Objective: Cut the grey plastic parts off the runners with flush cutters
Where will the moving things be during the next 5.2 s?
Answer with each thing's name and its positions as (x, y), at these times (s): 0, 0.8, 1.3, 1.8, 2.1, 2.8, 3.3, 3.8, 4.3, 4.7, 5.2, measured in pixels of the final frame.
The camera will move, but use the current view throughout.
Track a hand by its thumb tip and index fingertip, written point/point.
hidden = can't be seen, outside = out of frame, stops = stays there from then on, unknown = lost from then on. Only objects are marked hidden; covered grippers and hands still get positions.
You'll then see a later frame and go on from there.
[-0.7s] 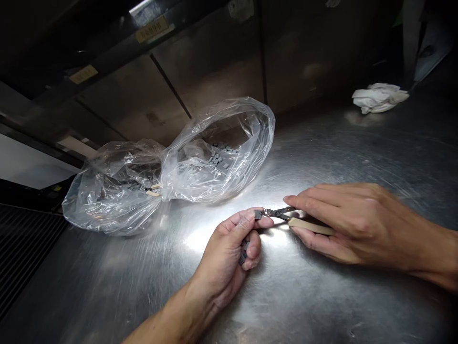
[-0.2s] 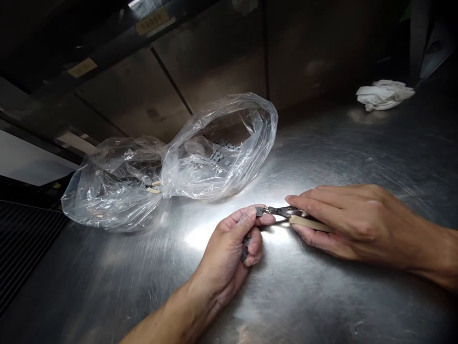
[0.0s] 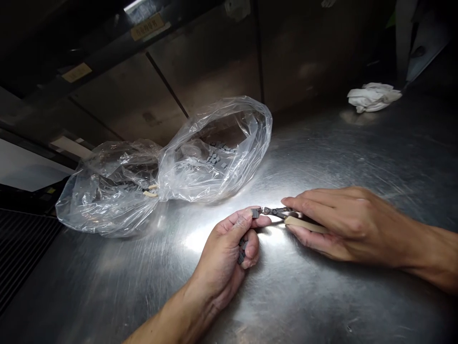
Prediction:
flush cutters with beige handles: (289, 216) (287, 217) (289, 217) (289, 218) (289, 215) (292, 217) (293, 214) (293, 217) (294, 209) (301, 186) (303, 189)
small grey plastic part: (255, 213) (257, 213) (257, 215) (257, 215) (256, 212) (257, 213) (255, 219) (257, 213) (259, 213) (207, 153) hidden
handful of grey plastic parts: (242, 252) (243, 250) (241, 250) (240, 250) (241, 249) (242, 250) (240, 250) (240, 250) (240, 252) (236, 247) (231, 240)
left hand: (255, 213)/(264, 218) (256, 212)/(262, 222) (255, 215)/(260, 222) (255, 214)/(259, 222) (254, 213)/(260, 219) (254, 212)/(260, 208) (253, 212)/(253, 221) (256, 215)/(258, 206) (262, 219)/(262, 211) (207, 156)/(215, 164) (244, 221)/(245, 208)
right hand: (297, 220)/(284, 208) (297, 222)/(282, 206) (298, 223)/(285, 208) (297, 224)/(283, 210) (295, 220)/(283, 210) (301, 221)/(285, 207) (299, 220)/(286, 204) (300, 223)/(285, 207) (303, 213)/(289, 198) (310, 195)/(295, 180) (310, 196)/(297, 182)

